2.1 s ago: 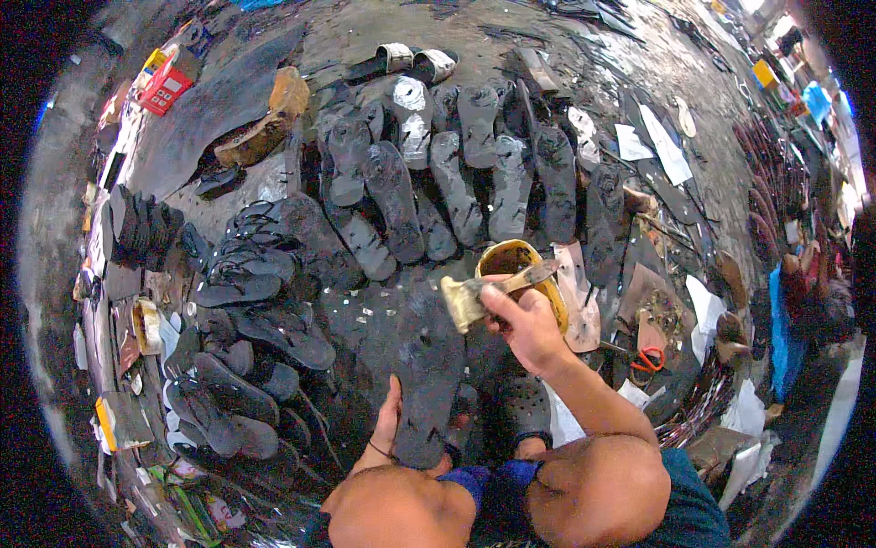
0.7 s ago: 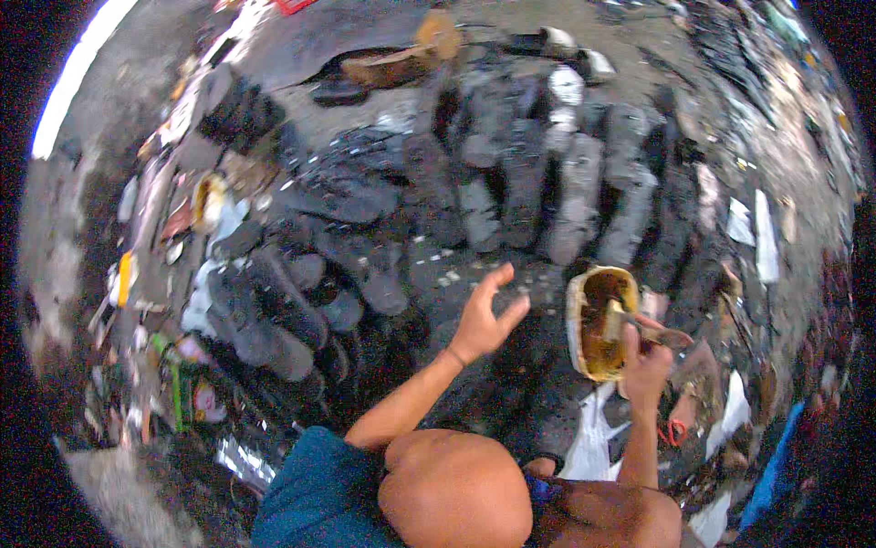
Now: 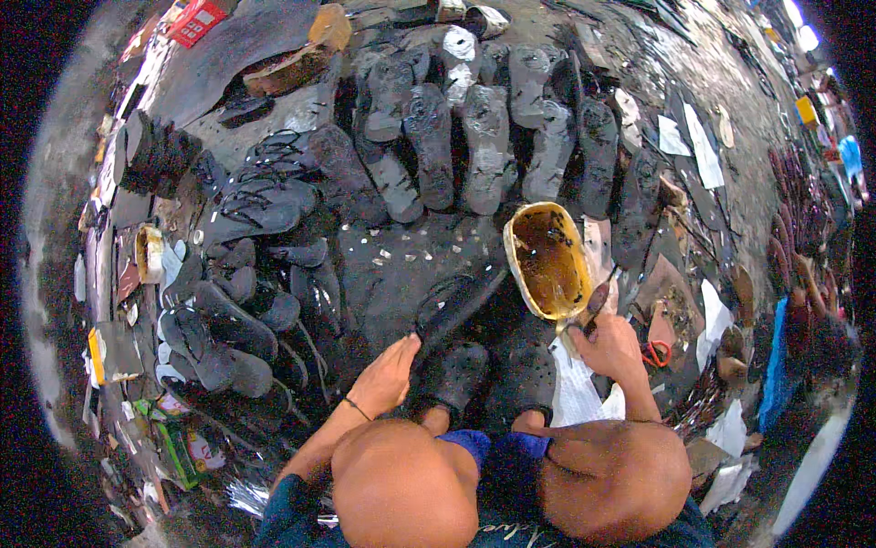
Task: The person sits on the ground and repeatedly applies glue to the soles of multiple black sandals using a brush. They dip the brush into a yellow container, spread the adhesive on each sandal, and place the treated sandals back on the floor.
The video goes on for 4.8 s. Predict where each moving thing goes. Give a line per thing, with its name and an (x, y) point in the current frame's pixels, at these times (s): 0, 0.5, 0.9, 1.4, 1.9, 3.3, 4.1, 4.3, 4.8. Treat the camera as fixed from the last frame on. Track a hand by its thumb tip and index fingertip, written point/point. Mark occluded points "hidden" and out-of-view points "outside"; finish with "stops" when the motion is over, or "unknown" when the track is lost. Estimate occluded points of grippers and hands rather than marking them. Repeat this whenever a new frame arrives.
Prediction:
wooden-handled glue brush: (589, 312) (584, 281) (513, 232) (524, 251) (518, 252) (565, 217) (610, 310) (569, 316) (491, 226)
black flip-flop sandal: (456, 301) (476, 288) (453, 289) (450, 258) (442, 291) (539, 135) (575, 145) stops
black flip-flop sandal: hidden hidden hidden hidden hidden hidden (415, 289) (423, 266) (454, 283)
left hand: (410, 374)/(419, 341) (492, 297)/(488, 270) (418, 258)/(450, 251) (418, 242)/(445, 242) (394, 290)/(454, 295) (327, 214)/(310, 174) (420, 365)/(409, 326) (450, 312)/(428, 275) (422, 244)/(451, 238)
right hand: (576, 330)/(589, 330) (565, 289)/(568, 270) (491, 249)/(499, 230) (498, 253)/(500, 237) (497, 257)/(495, 242) (548, 210)/(544, 212) (597, 318)/(606, 315) (559, 331)/(562, 319) (476, 241)/(482, 222)

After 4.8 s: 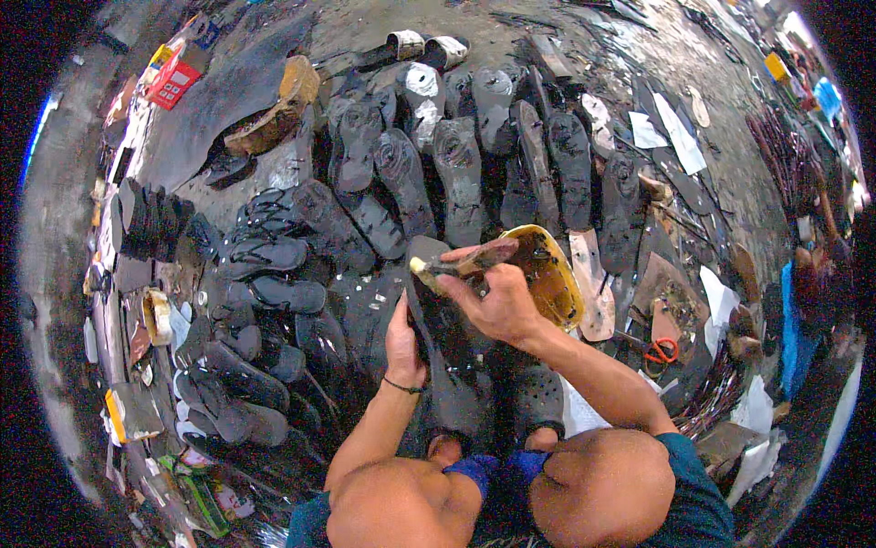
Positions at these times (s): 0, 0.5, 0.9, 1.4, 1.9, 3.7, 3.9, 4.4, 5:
wooden-handled glue brush: (463, 264) (499, 263) (462, 294) (465, 297) (473, 293) (580, 325) (584, 329) (515, 308) (485, 258)
black flip-flop sandal: (441, 322) (457, 325) (422, 312) (403, 267) (413, 257) (499, 173) stops
black flip-flop sandal: hidden hidden hidden hidden hidden (391, 366) (400, 367) (406, 344) (435, 309)
left hand: (404, 290)/(431, 280) (417, 297)/(431, 284) (390, 307)/(404, 295) (376, 292)/(415, 287) (382, 258)/(434, 260) (424, 455)/(422, 435) (431, 420)/(407, 389) (393, 321)/(389, 301) (402, 291)/(424, 282)
right hand: (450, 281)/(454, 262) (471, 279)/(480, 257) (445, 306)/(441, 288) (444, 316)/(447, 298) (451, 309)/(455, 287) (572, 341)/(584, 332) (571, 344)/(583, 334) (497, 326)/(501, 304) (462, 275)/(466, 260)

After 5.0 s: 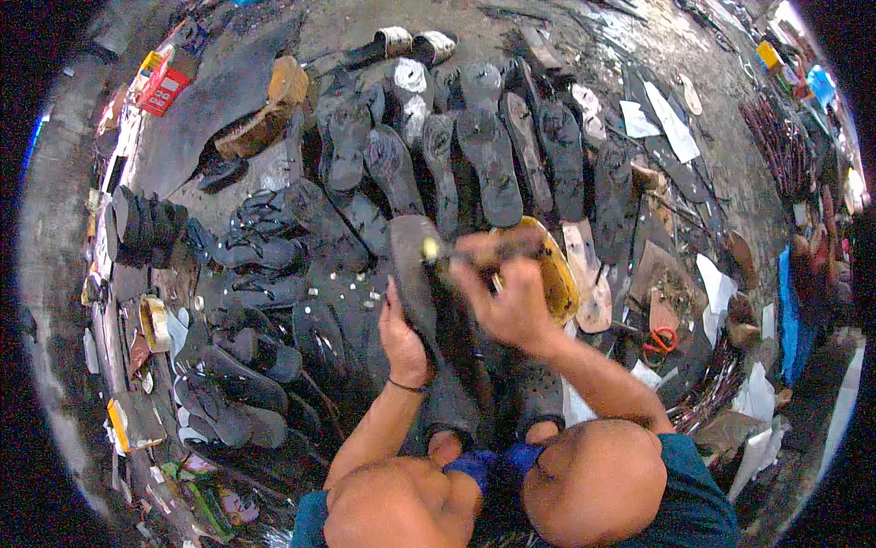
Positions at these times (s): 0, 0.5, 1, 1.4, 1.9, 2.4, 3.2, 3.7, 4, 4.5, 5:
wooden-handled glue brush: (479, 251) (499, 254) (474, 262) (463, 287) (487, 274) (563, 255) (582, 318) (521, 290) (482, 243) (501, 240) (480, 275)
black flip-flop sandal: (431, 304) (429, 359) (390, 258) (395, 243) (382, 230) (314, 131) stops
black flip-flop sandal: hidden hidden hidden hidden hidden (440, 289) (423, 336) (423, 305) (434, 327) (436, 309) (430, 361)
left hand: (398, 287)/(420, 277) (386, 330)/(425, 327) (356, 265)/(413, 258) (362, 260)/(423, 254) (347, 233)/(386, 221) (478, 341)/(491, 320) (409, 415)/(422, 390) (436, 313)/(421, 287) (397, 297)/(430, 286) (386, 316)/(408, 297) (378, 343)/(435, 333)
right hand: (456, 269)/(460, 253) (488, 258)/(472, 256) (453, 281)/(458, 265) (448, 289)/(448, 270) (457, 302)/(456, 284) (555, 265)/(562, 254) (575, 334)/(595, 327) (501, 309)/(503, 292) (450, 273)/(454, 253) (469, 256)/(470, 247) (459, 290)/(457, 276)

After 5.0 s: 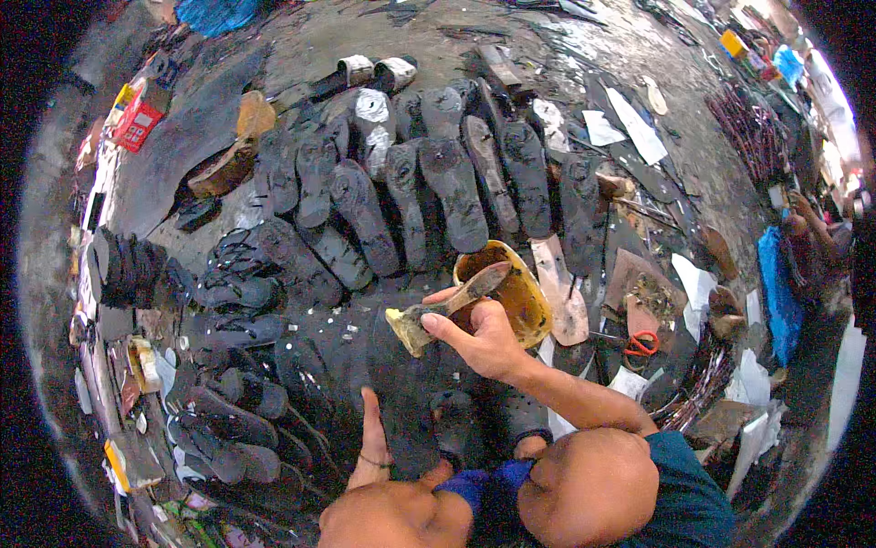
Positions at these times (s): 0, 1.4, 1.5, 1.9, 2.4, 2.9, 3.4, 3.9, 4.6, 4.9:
wooden-handled glue brush: (446, 304) (562, 271) (592, 253) (505, 288) (557, 353) (445, 281) (458, 279) (471, 299) (441, 311) (401, 336)
black flip-flop sandal: (407, 390) (521, 191) (560, 191) (566, 209) stops
black flip-flop sandal: (304, 373) (304, 373) (304, 373) (298, 372) (424, 356) (412, 351) (401, 327) (388, 396) (361, 275) (374, 266)
left hand: (356, 377)/(412, 362) (366, 386)/(342, 368) (348, 403)/(318, 386) (328, 405)/(299, 377) (446, 384)/(425, 345) (374, 325)/(403, 310) (368, 319)/(392, 305) (341, 399)/(383, 382) (323, 293)/(373, 278) (340, 299)/(389, 297)
right hand: (427, 322)/(425, 307) (542, 279)/(541, 273) (571, 261)/(571, 259) (508, 291)/(511, 277) (551, 363)/(559, 346) (432, 303)/(435, 287) (433, 293)/(433, 280) (457, 303)/(450, 295) (423, 314)/(426, 293) (400, 325)/(402, 302)

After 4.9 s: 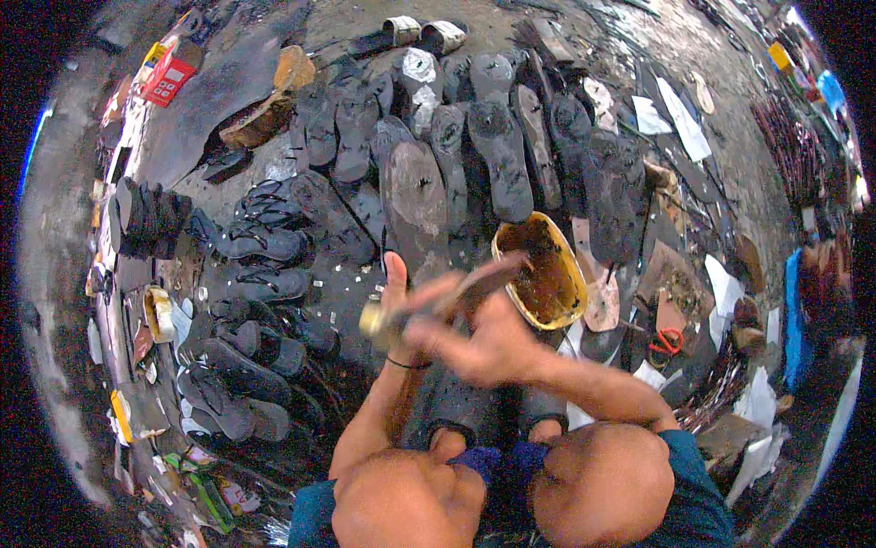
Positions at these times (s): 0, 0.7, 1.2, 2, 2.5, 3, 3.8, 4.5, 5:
wooden-handled glue brush: (441, 301) (566, 250) (596, 269) (588, 304) (579, 308) (556, 256) (509, 233) (471, 262) (489, 260)
black flip-flop sandal: (415, 226) (461, 178) (462, 81) stops
black flip-flop sandal: hidden hidden hidden (434, 357) (468, 359) (457, 335) (443, 298) (395, 250) (403, 247)
left hand: (377, 257)/(428, 260) (423, 164)/(462, 162) (323, 228)/(307, 206) (404, 412)/(400, 382) (481, 381)/(468, 346) (443, 308)/(464, 296) (398, 282)/(424, 272) (361, 252)/(410, 238) (349, 244)/(401, 231)
right hand: (442, 289)/(445, 265) (533, 262)/(535, 245) (583, 271)/(582, 261) (579, 325)/(593, 311) (565, 330)/(566, 312) (515, 277)/(522, 249) (478, 248)/(480, 236) (455, 285)/(462, 266) (467, 281)/(470, 267)

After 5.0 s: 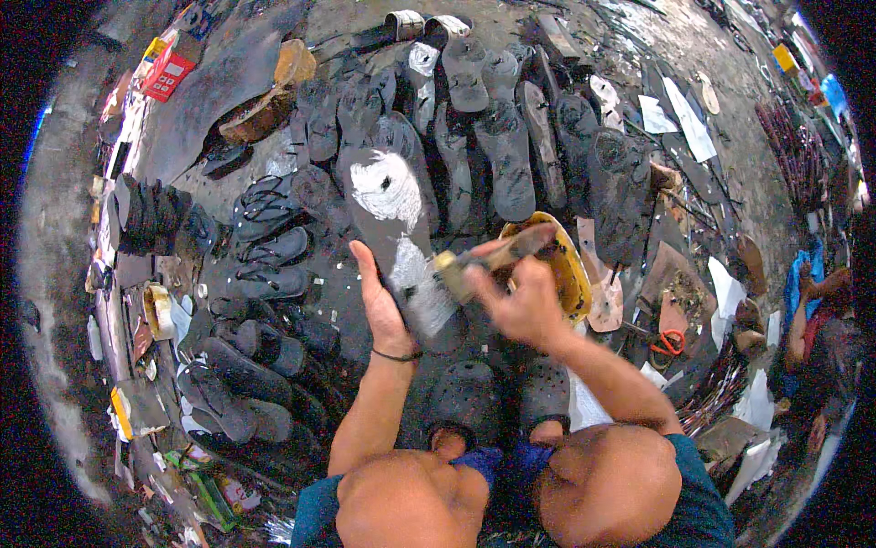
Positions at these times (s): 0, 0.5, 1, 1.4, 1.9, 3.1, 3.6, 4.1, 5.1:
wooden-handled glue brush: (490, 260) (537, 267) (620, 276) (594, 264) (612, 304) (511, 234) (501, 258) (444, 280) (496, 305)
black flip-flop sandal: (402, 247) (402, 121) (399, 85) stops
black flip-flop sandal: hidden hidden (271, 206) (254, 205) (436, 331) (463, 311) (424, 350) (370, 226) (439, 235)
left hand: (347, 244)/(400, 231) (371, 119)/(402, 113) (307, 220)/(299, 189) (231, 217)/(227, 205) (415, 417)/(423, 384) (409, 287)/(434, 274) (380, 315)/(408, 305) (347, 248)/(409, 242) (387, 216)/(446, 211)
right hand: (468, 282)/(471, 268) (520, 277)/(522, 261) (602, 285)/(603, 273) (580, 270)/(581, 258) (588, 322)/(597, 315) (471, 268)/(476, 253) (478, 272)/(464, 263) (443, 298)/(451, 286) (476, 308)/(475, 299)

